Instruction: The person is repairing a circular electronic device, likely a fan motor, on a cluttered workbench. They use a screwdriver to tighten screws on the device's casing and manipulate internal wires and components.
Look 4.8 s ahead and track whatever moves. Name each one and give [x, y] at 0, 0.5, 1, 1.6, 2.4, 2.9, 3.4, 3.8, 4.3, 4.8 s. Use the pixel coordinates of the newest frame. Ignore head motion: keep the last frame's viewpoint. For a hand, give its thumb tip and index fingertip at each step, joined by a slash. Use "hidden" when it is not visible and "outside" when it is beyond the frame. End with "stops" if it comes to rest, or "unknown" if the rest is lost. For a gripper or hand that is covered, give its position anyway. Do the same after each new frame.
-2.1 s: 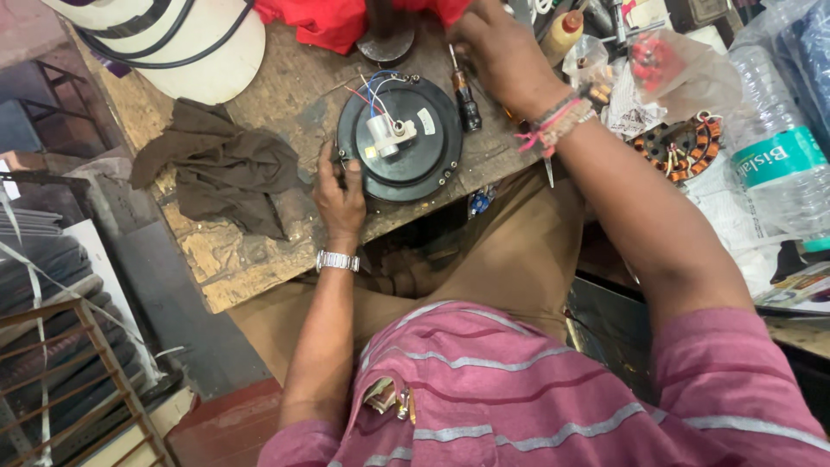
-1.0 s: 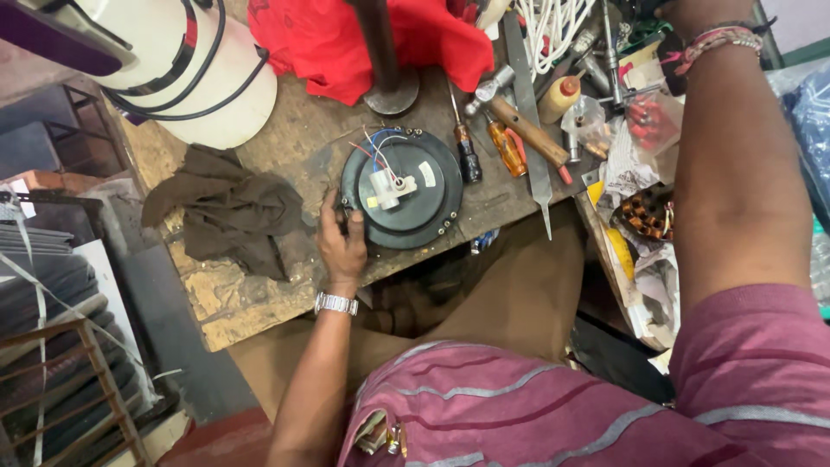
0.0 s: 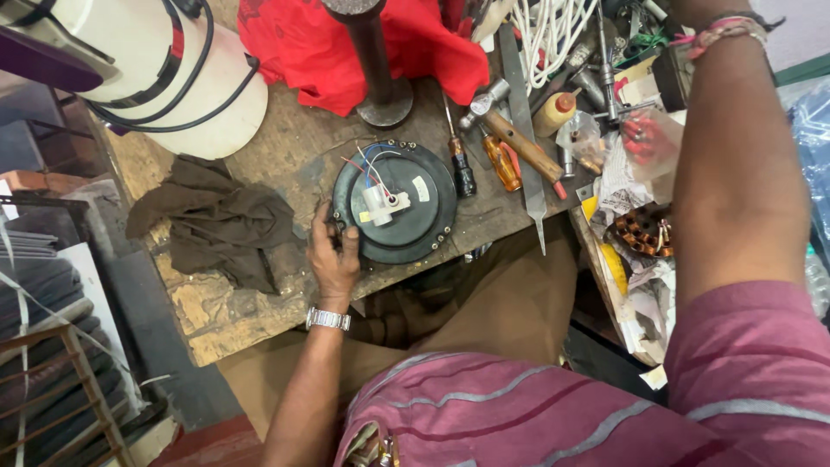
small green-handled screwdriver: hidden hidden hidden hidden hidden hidden hidden hidden [625, 34] [503, 105]
right hand: [676, 13]/[689, 7] [660, 19]/[667, 14] [652, 18]/[661, 14] [650, 20]/[661, 10] [644, 20]/[651, 11] [638, 32]/[653, 12] [623, 26]/[643, 9] [644, 12]/[651, 1] [634, 33]/[630, 28] [522, 127]/[526, 102]

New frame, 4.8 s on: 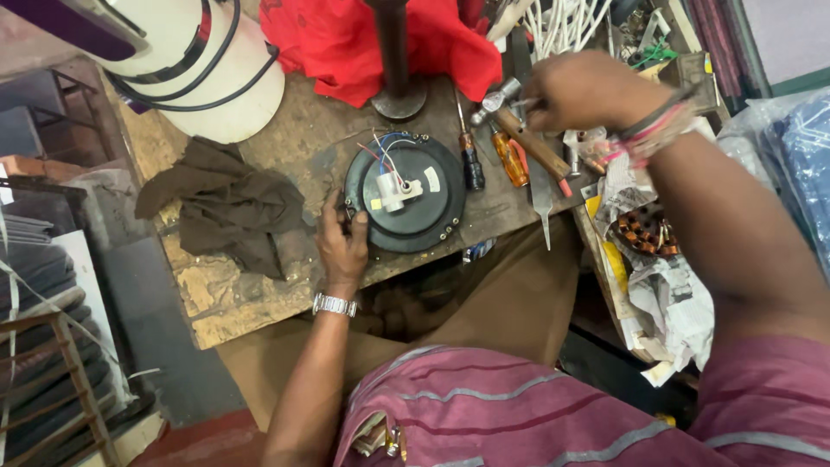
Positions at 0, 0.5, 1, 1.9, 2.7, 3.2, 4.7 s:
small green-handled screwdriver: [521, 104] hidden hidden [480, 150] [413, 206] [418, 205] [423, 205]
left hand: [365, 212]/[338, 190] [362, 213]/[336, 192] [366, 214]/[338, 191] [363, 213]/[334, 192] [364, 218]/[329, 191] [407, 231]/[370, 187] [409, 225]/[392, 190]
right hand: [539, 125]/[543, 102] [600, 74]/[606, 58] unknown

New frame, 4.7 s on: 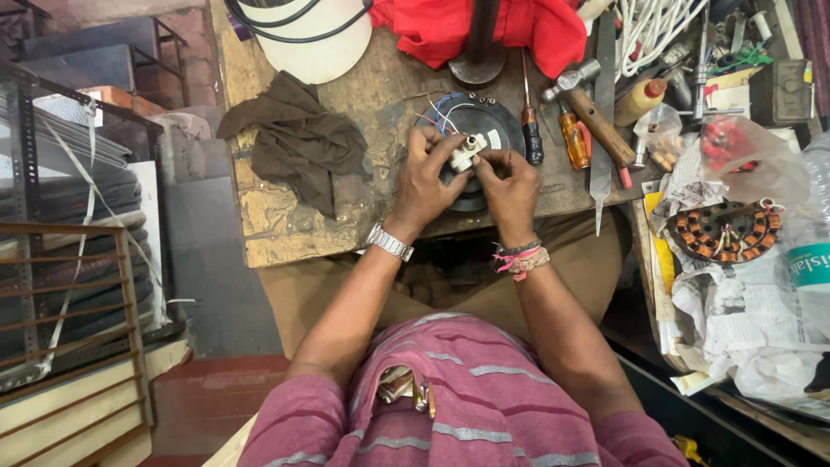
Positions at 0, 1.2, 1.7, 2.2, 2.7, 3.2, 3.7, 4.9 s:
small green-handled screwdriver: [482, 161] [493, 175] [500, 184] [489, 177] [488, 177] [491, 173] [494, 180] [546, 153]
left hand: [467, 175]/[460, 134] [477, 162]/[463, 133] [477, 162]/[463, 135] [475, 163]/[465, 134] [477, 165]/[464, 133] [476, 166]/[464, 132] [476, 165]/[463, 133] [478, 157]/[464, 134]
right hand: [478, 158]/[484, 156] [499, 192]/[499, 168] [495, 191]/[497, 170] [493, 189]/[492, 171] [492, 182]/[488, 181] [490, 189]/[494, 172] [490, 182]/[498, 170] [571, 153]/[572, 137]

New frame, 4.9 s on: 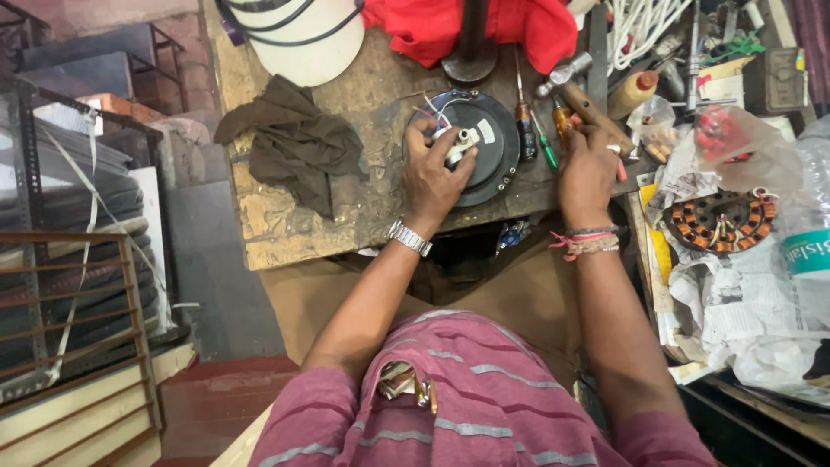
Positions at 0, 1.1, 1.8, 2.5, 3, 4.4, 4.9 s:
long orange-handled screwdriver: [562, 121] [523, 249] stops
right hand: [567, 146]/[568, 130] [524, 265]/[535, 242] [520, 263]/[533, 241] [519, 266]/[529, 243] [513, 265]/[524, 241] [533, 254]/[525, 247] [519, 258]/[517, 248]

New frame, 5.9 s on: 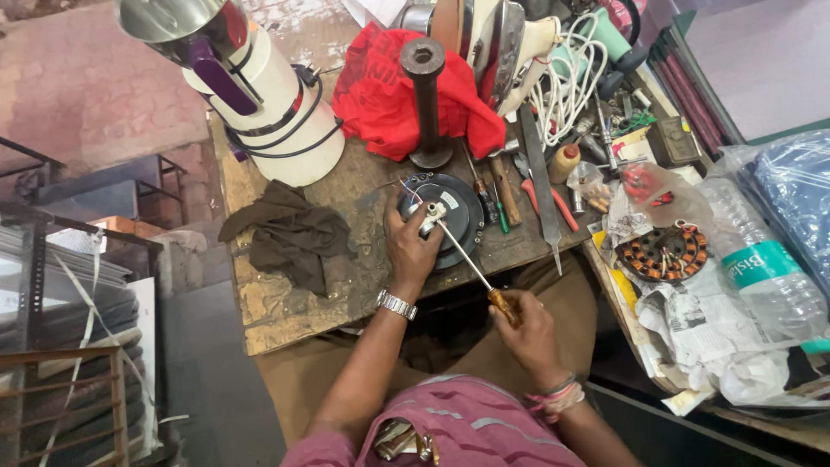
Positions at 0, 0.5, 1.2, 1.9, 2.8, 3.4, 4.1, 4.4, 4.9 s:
long orange-handled screwdriver: [494, 294] [495, 291] [491, 291] [494, 293] [489, 294] [488, 290] [535, 240] [530, 198] [524, 201]
left hand: [442, 225]/[428, 205] [442, 224]/[427, 204] [441, 225]/[427, 205] [442, 225]/[428, 205] [441, 220]/[427, 200] [439, 221]/[425, 200] [418, 211]/[393, 188] [430, 220]/[408, 194] [432, 225]/[418, 205]
right hand: [495, 305]/[500, 292] [497, 300]/[498, 292] [499, 298]/[487, 302] [495, 304]/[496, 291] [491, 295]/[489, 287] [503, 290]/[482, 297] [530, 253]/[540, 236] [528, 232]/[528, 209] [486, 253]/[486, 236]

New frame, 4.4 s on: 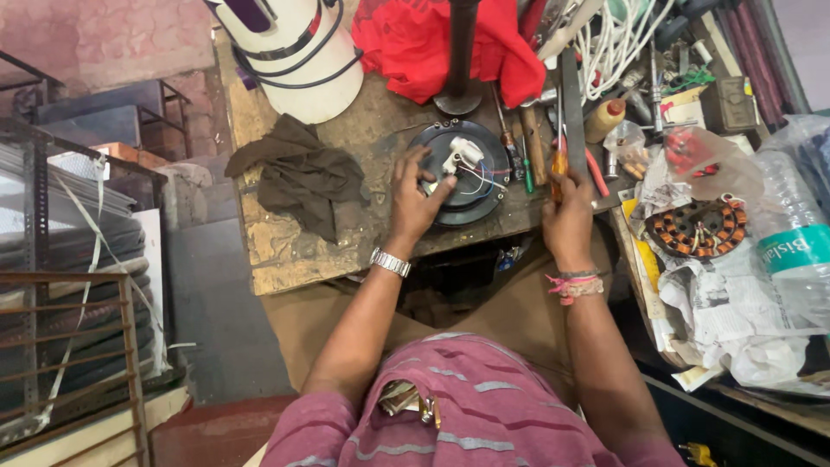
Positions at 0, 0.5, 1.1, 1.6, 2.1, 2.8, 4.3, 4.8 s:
small yellowish oil bottle with red cap: [604, 119] [604, 119] [604, 119] [604, 119] [604, 119] [604, 119] [604, 111] [543, 206]
left hand: [450, 179]/[428, 149] [451, 184]/[438, 162] [465, 178]/[425, 133] [448, 169]/[485, 132] [519, 172]/[511, 116] [496, 417]/[545, 415] [435, 210]/[442, 226] [432, 212]/[425, 218]
right hand: [551, 199]/[554, 174] [505, 217]/[507, 200] [498, 225]/[499, 216] [495, 225]/[496, 217] [494, 228]/[498, 218] [492, 229]/[493, 221] [588, 121]/[618, 103] [528, 210]/[553, 196]

